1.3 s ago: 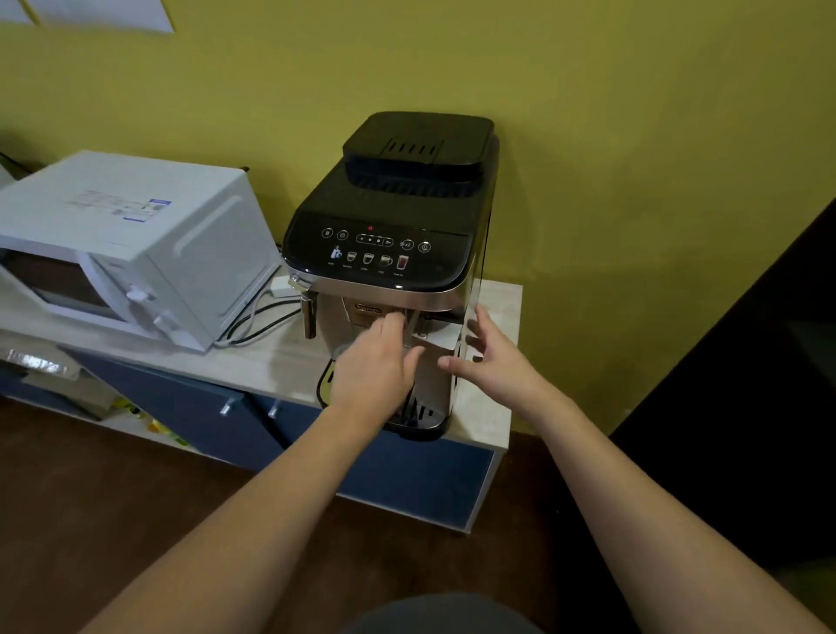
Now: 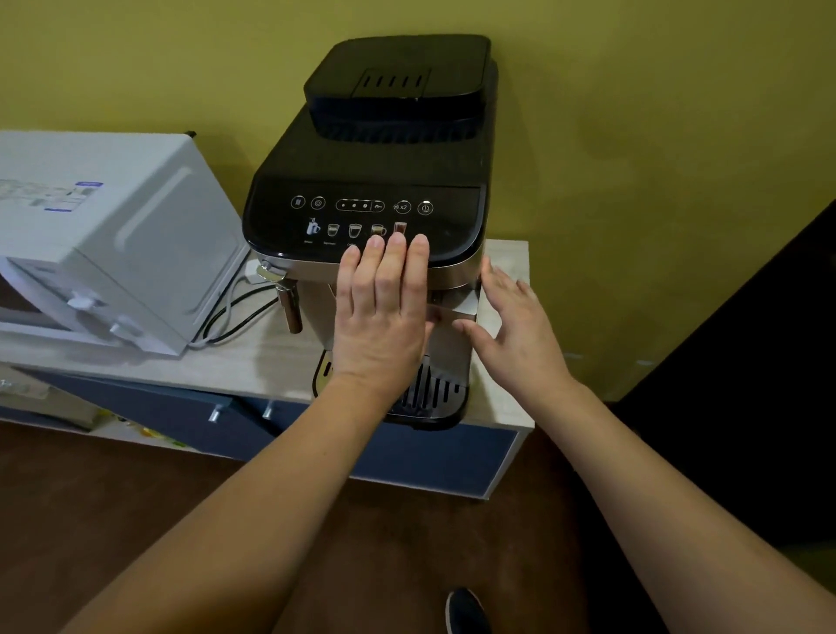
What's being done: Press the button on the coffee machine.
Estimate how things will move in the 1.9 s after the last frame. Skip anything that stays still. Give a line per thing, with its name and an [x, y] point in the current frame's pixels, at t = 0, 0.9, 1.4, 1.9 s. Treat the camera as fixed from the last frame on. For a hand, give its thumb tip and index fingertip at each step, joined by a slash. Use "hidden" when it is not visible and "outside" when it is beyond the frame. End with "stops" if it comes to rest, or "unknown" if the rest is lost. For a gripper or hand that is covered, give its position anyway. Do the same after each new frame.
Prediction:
left hand: [423, 312]/[407, 234] [420, 275]/[411, 232] [414, 275]/[411, 234] [428, 272]/[411, 231]
right hand: [454, 314]/[486, 250] [466, 294]/[492, 250] stops

